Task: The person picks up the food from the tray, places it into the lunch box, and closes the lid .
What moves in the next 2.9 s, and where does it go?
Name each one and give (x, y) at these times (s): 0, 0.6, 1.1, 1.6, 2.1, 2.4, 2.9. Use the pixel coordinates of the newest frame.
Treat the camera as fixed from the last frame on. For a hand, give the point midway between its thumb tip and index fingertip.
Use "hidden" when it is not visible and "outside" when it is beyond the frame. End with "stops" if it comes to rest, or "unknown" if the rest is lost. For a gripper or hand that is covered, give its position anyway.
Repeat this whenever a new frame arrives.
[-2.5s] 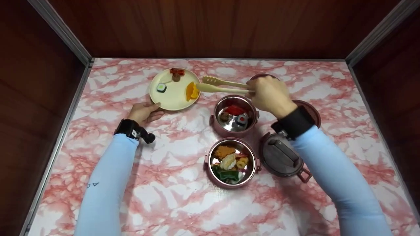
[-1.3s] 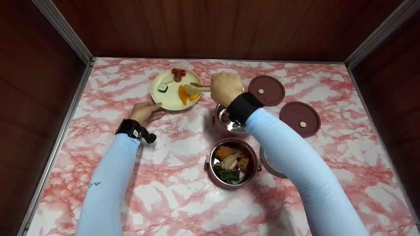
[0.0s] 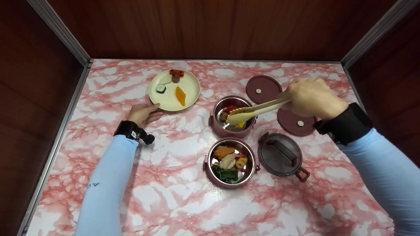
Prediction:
pale yellow tongs: (266, 108) (265, 104) (247, 84) (213, 92) (202, 95) (202, 93) (209, 86)
yellow food piece: (241, 124) (231, 128) stops
right hand: (285, 105) (285, 104) (266, 86) (228, 96) (218, 98) (219, 94) (226, 88)

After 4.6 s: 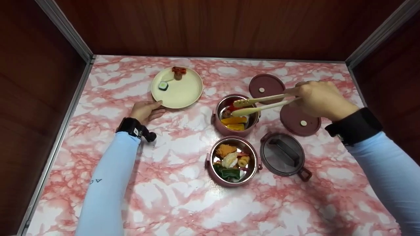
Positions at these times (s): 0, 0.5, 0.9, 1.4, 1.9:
pale yellow tongs: (269, 103) (256, 84) (235, 70) (204, 73) (197, 76)
right hand: (292, 97) (277, 82) (254, 74) (218, 76) (212, 76)

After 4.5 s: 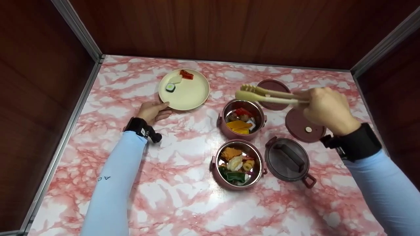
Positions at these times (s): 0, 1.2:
pale yellow tongs: (276, 97) (209, 74)
right hand: (296, 98) (226, 74)

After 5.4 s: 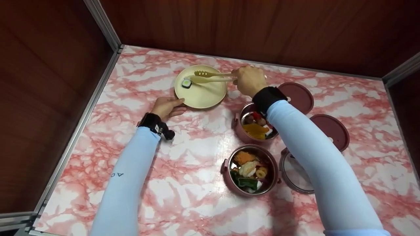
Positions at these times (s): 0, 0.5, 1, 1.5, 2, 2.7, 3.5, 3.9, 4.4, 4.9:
pale yellow tongs: (222, 77) (235, 77) (273, 91) (299, 126) (298, 134) (299, 128) (274, 91) (236, 89) (214, 85) (214, 84)
white dumpling: (196, 78) (202, 78) (230, 85) (255, 116) (254, 127) stops
right hand: (237, 78) (251, 79) (299, 96) (329, 134) (323, 138) (324, 134) (297, 98) (254, 92) (231, 87) (230, 87)

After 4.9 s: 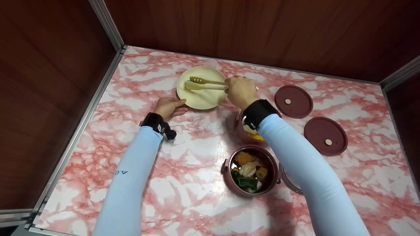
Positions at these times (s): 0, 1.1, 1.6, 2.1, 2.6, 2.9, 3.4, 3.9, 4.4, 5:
pale yellow tongs: (215, 85) (294, 118) (292, 125) (302, 120) (306, 118) (287, 103) (240, 82) (229, 85) (224, 88) (230, 89)
green-centered sushi roll: (188, 84) (255, 109) (256, 114) stops
right hand: (231, 88) (318, 122) (313, 131) (323, 129) (327, 126) (308, 109) (258, 87) (247, 88) (243, 91) (270, 75)

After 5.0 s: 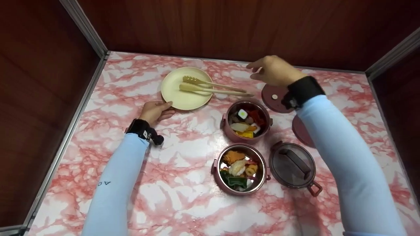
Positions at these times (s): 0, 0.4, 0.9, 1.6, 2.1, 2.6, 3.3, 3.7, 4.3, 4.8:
round maroon inner lid: (303, 130) (303, 130) (303, 130) (303, 130) (303, 130) (303, 130) (316, 131) (318, 130) (303, 146) (274, 164)
left hand: (174, 102) (175, 102) (187, 117) (223, 156) (224, 156) (224, 156) (222, 156) (224, 156) (223, 156) (224, 150)
right hand: (252, 72) (290, 102) (306, 151) (304, 163) (313, 160) (339, 129) (334, 125) (337, 120) (323, 131) (295, 148)

